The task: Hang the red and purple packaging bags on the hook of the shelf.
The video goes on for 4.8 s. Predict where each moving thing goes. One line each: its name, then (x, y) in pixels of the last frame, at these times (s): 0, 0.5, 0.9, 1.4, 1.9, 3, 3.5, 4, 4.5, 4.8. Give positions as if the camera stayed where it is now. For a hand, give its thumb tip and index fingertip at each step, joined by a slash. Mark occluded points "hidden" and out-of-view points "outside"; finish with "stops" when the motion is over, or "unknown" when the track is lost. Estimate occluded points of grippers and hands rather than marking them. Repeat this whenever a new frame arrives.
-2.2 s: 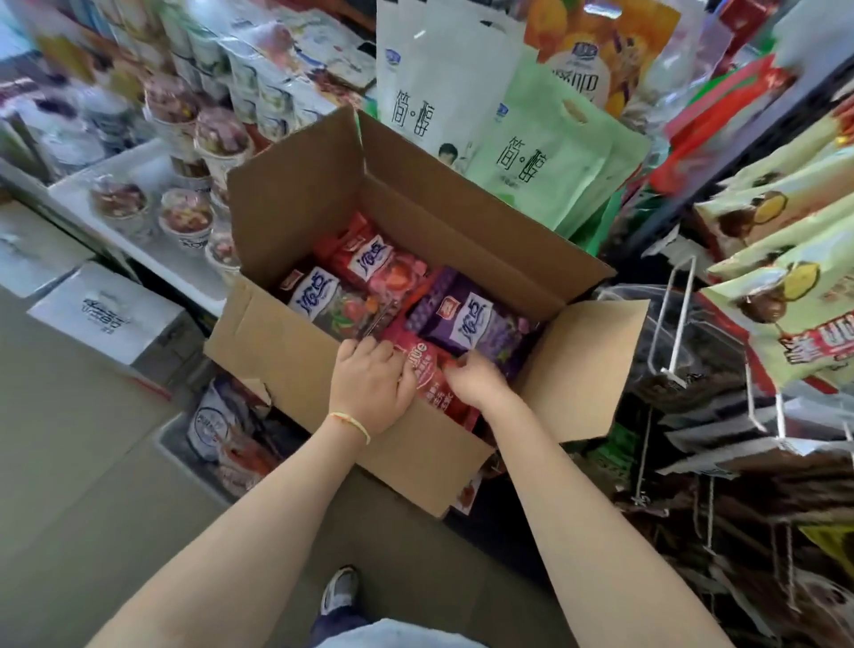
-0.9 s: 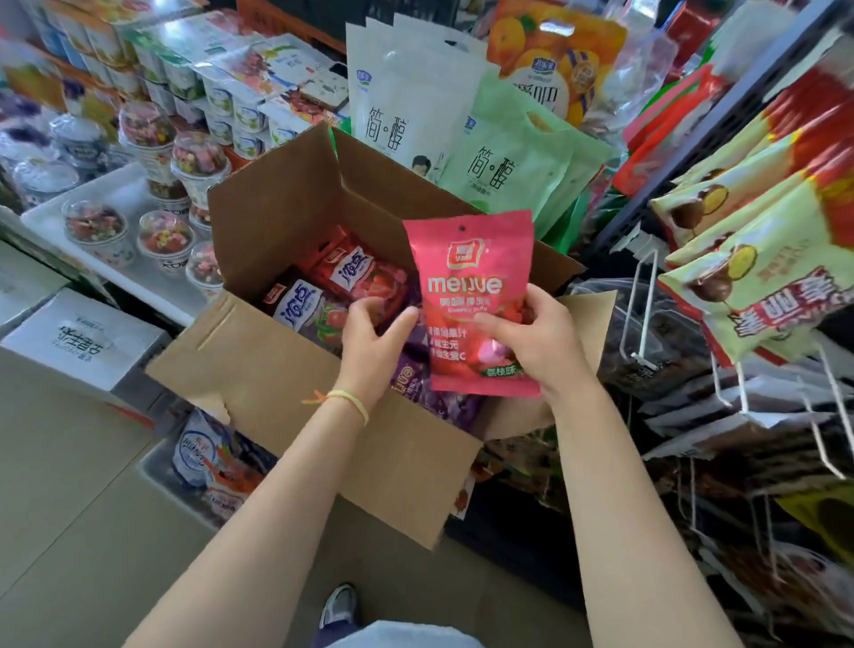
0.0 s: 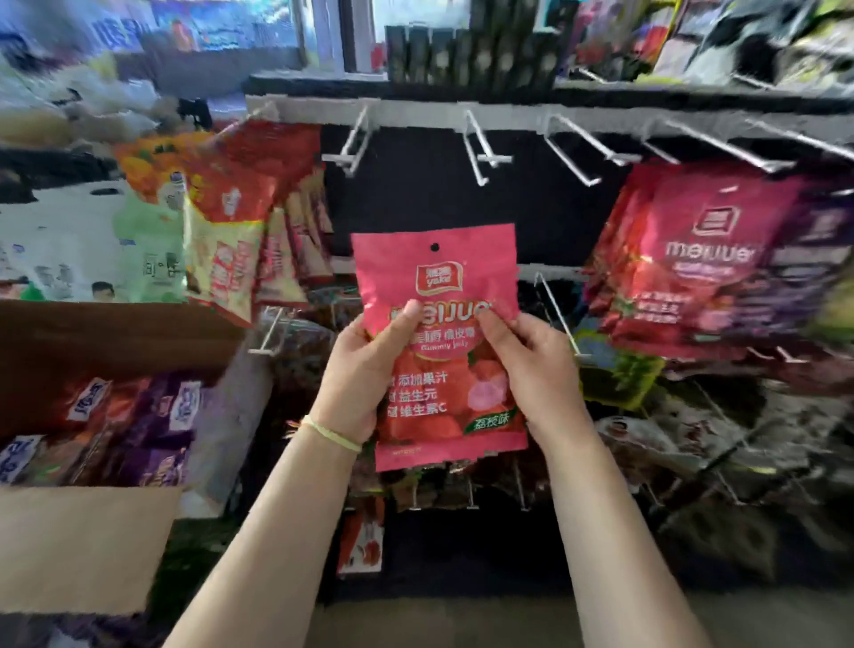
pink Meijue gummy bag: (443, 347) (713, 340) (814, 285) (814, 273) (793, 271) hidden hidden hidden hidden hidden
purple Meijue gummy bag: (152, 468) (152, 468) (152, 468) (152, 468) (152, 468) (152, 468) (152, 468) (152, 463) (96, 438) outside
left hand: (420, 312)/(427, 311) (744, 301)/(726, 299) (818, 259)/(792, 213) (789, 248)/(803, 169) (731, 279)/(736, 237) (164, 408)/(162, 443) (55, 466)/(54, 493) (51, 459)/(55, 486) (46, 457)/(54, 490) (31, 400)/(52, 389)
right hand: (482, 310)/(469, 322) (778, 302)/(777, 257) outside outside (809, 262)/(826, 214) (244, 383)/(224, 394) (63, 418)/(70, 421) (150, 469)/(188, 449) (102, 440)/(119, 426) (14, 375)/(39, 361)

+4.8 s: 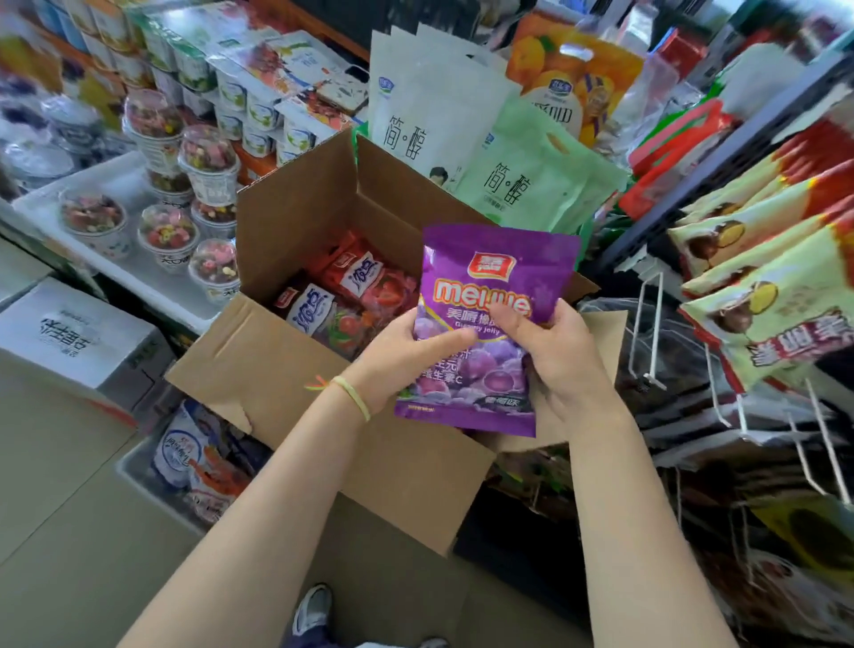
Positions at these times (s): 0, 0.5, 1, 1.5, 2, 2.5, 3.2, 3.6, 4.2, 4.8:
purple Meijue gummy bag: (486, 330) (774, 391) outside outside outside outside outside stops
purple grape candy bag with white label: (450, 348) (450, 348) (450, 348) (450, 348) (450, 348) (450, 348) (450, 348) (450, 348) (434, 364) (465, 317)
left hand: (468, 326)/(467, 314) (749, 393)/(710, 353) outside outside outside outside (813, 477)/(819, 487) (401, 367)/(399, 373) (383, 361)/(370, 375) (383, 358)/(371, 373)
right hand: (493, 306)/(496, 292) (778, 412)/(783, 393) outside outside outside outside (841, 490)/(821, 514) (517, 356)/(511, 374) (446, 381)/(473, 345) (442, 355)/(459, 330)

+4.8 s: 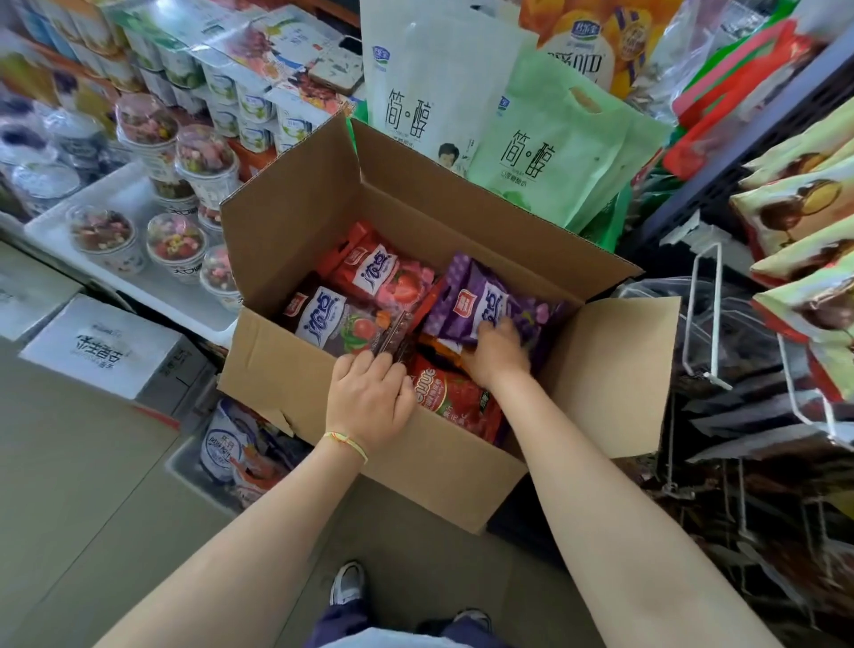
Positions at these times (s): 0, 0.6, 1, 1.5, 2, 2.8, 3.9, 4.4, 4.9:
red Meijue gummy bag: (451, 398) (436, 391) (436, 380) (566, 363) hidden outside outside outside outside
left hand: (401, 365)/(389, 381) (402, 365)/(392, 377) (405, 364)/(393, 377) (447, 303)/(481, 344) outside outside outside outside outside
right hand: (466, 352)/(484, 324) (437, 387)/(444, 371) (429, 392)/(440, 394) (531, 317)/(541, 291) outside outside outside outside outside

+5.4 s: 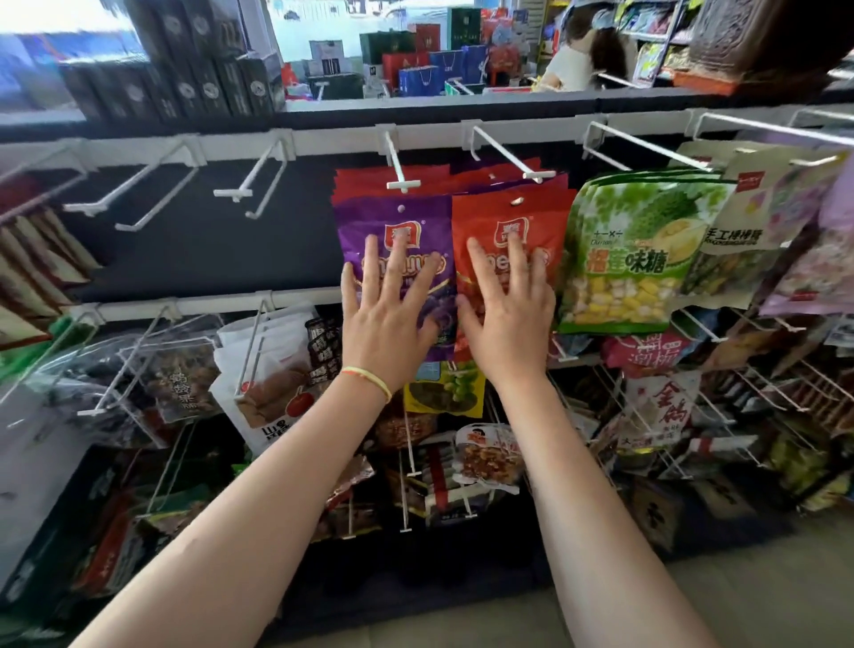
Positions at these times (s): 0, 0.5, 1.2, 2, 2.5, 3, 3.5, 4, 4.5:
red Meijue gummy bag: (508, 271) (532, 264) stops
purple Meijue gummy bag: hidden hidden outside outside outside outside outside outside (394, 313)
left hand: (431, 317)/(432, 256) (121, 405)/(145, 408) outside outside outside outside outside (36, 397)/(68, 389) (368, 270)/(336, 217)
right hand: (462, 296)/(478, 241) (179, 391)/(179, 403) outside outside/(1, 566) outside outside outside (108, 351)/(91, 371) (449, 243)/(439, 254)

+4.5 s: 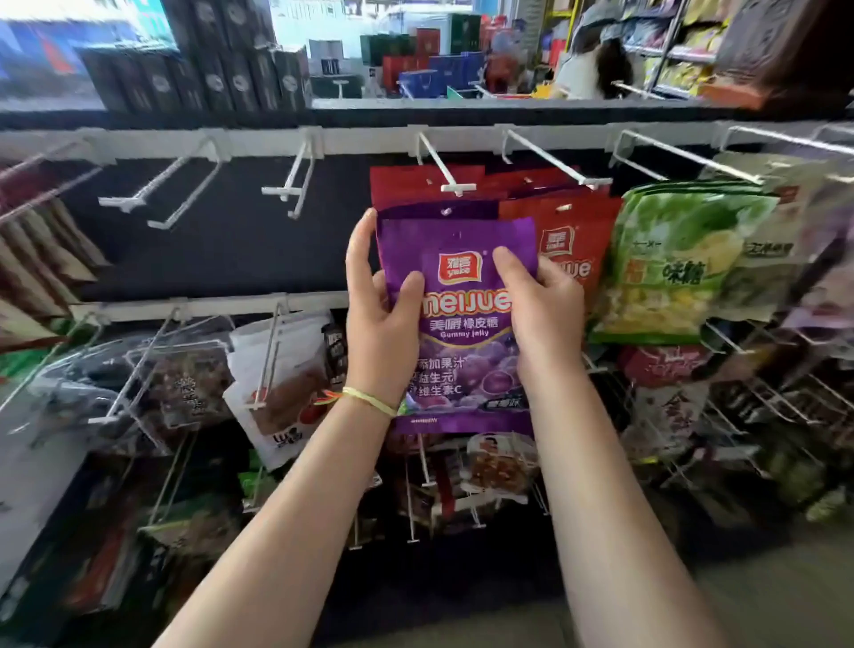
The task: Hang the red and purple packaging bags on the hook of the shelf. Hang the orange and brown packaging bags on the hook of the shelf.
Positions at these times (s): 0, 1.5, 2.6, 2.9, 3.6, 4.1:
purple Meijue gummy bag: (460, 325) hidden hidden hidden (470, 295) (470, 295)
purple grape candy bag with white label: outside outside outside outside outside (240, 353)
left hand: (414, 277)/(383, 221) outside outside outside outside (216, 323)/(185, 255)
right hand: (498, 251)/(490, 262) outside outside outside outside (256, 323)/(241, 254)

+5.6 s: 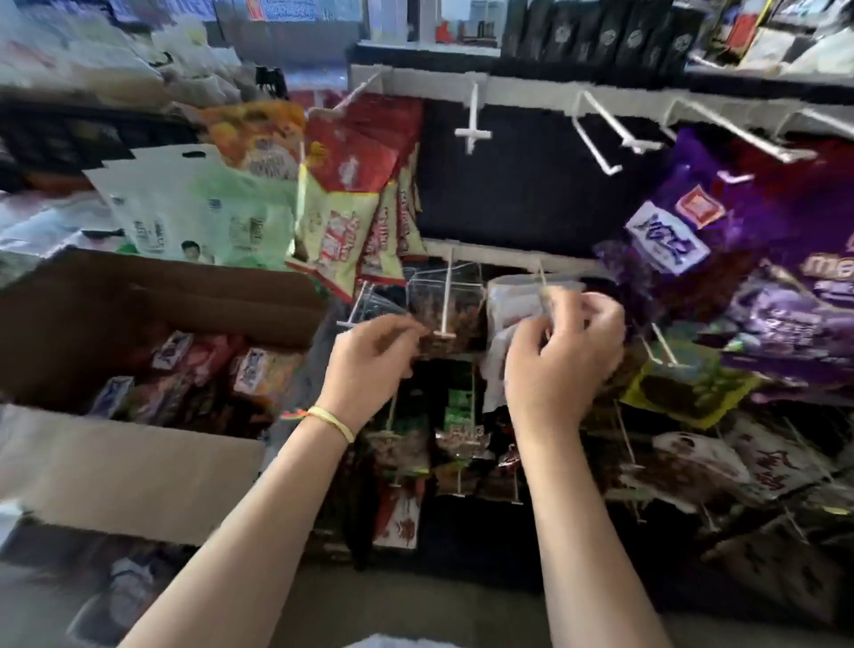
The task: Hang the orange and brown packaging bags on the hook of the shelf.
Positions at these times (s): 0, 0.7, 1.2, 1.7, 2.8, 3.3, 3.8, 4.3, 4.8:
orange candy bag with white label: (264, 374) (264, 374) (257, 369) (248, 370) (255, 306) (598, 284) (620, 253) (620, 222) (462, 296)
left hand: (407, 335)/(426, 337) (142, 420)/(143, 444) (150, 405)/(145, 431) (146, 399)/(147, 425) (248, 239)/(281, 251) (578, 211)/(585, 235) (595, 180)/(587, 203) (524, 229)/(522, 210) (199, 374)/(211, 384)
right hand: (542, 321)/(539, 295) (202, 414)/(221, 397) (250, 392)/(267, 345) (237, 398)/(264, 353) (289, 291)/(325, 279) (656, 204)/(646, 211) (655, 165)/(642, 178) (655, 204)/(675, 190) (213, 343)/(207, 364)

